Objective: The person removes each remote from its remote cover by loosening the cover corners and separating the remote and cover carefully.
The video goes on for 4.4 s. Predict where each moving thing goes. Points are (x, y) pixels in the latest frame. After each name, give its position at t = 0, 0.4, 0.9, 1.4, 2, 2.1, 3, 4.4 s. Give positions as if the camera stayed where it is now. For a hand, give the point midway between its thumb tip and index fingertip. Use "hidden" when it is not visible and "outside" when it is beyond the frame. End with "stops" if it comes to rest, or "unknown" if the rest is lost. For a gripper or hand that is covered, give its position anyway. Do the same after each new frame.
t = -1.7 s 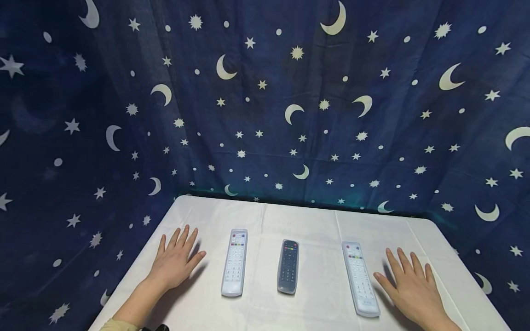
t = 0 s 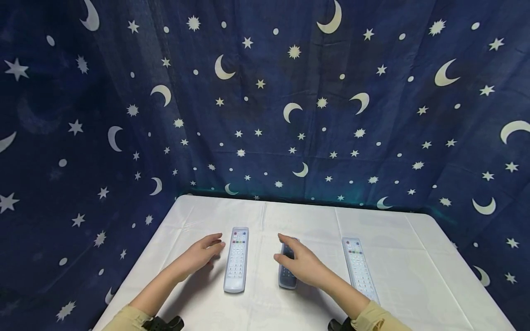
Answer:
white remote control: (237, 259) (237, 259) (237, 259) (237, 260) (243, 252) (244, 249) (249, 235) (250, 230)
translucent silicone remote cover: (237, 261) (237, 261) (237, 261) (237, 262) (243, 254) (244, 251) (249, 237) (250, 231)
left hand: (223, 241) (229, 246) (229, 248) (231, 250) (239, 240) (239, 238) (244, 228) (244, 226)
right hand: (278, 245) (259, 247) (252, 251) (249, 253) (254, 243) (254, 240) (257, 230) (257, 225)

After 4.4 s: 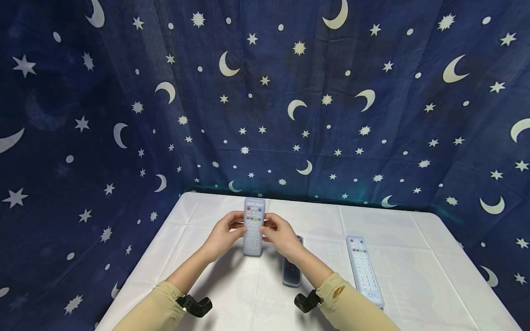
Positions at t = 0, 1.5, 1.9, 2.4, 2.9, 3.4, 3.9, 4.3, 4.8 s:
white remote control: (253, 227) (250, 232) (250, 233) (250, 234) (249, 242) (247, 243) (250, 244) (252, 242) (254, 239)
translucent silicone remote cover: (253, 229) (250, 234) (250, 235) (250, 236) (249, 243) (247, 244) (250, 246) (252, 244) (254, 241)
left hand: (248, 223) (238, 225) (238, 232) (241, 231) (243, 240) (243, 237) (246, 238) stops
right hand: (261, 223) (258, 230) (257, 232) (260, 231) (258, 243) (257, 239) (258, 237) (262, 233) (264, 233)

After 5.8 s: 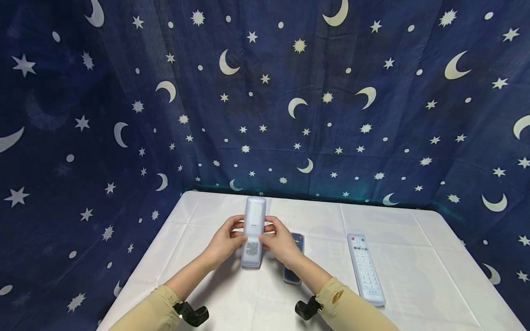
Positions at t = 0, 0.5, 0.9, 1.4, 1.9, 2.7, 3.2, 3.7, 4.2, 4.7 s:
left hand: (247, 228) (248, 226) (247, 226) (247, 227) (245, 218) (246, 208) (246, 208) (247, 210) stops
right hand: (261, 229) (261, 227) (261, 226) (260, 228) (258, 230) (259, 225) (263, 209) stops

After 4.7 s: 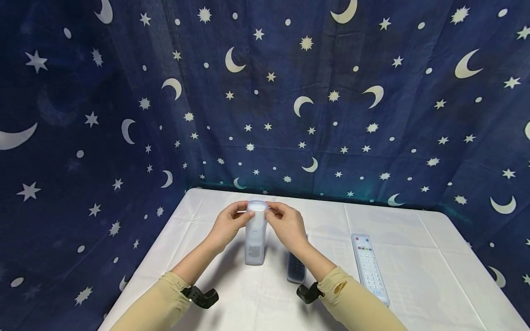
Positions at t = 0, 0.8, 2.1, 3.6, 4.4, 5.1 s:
translucent silicone remote cover: (256, 235) (257, 238) (257, 239) (255, 247) stops
left hand: (255, 210) (255, 213) (252, 211) (249, 226) (251, 235) (254, 235)
right hand: (268, 208) (268, 210) (266, 214) (266, 225) (268, 223) (276, 217)

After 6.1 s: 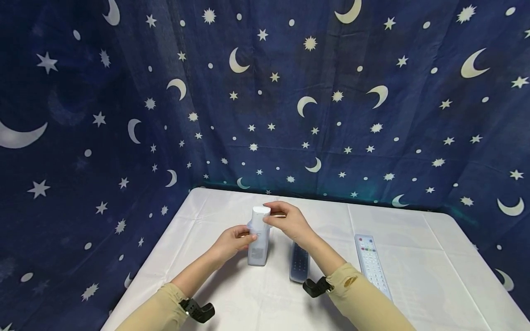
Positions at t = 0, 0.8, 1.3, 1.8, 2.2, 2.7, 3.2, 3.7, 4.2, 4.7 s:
left hand: (258, 234) (258, 234) (258, 234) (252, 227) (253, 225) (250, 236) (249, 243) (248, 237) (254, 239) (253, 233)

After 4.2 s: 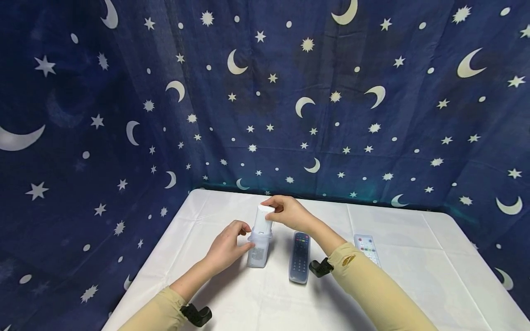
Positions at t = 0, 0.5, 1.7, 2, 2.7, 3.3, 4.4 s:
left hand: (253, 239) (251, 233) (250, 238) (255, 235) (268, 237) (264, 237) (257, 245)

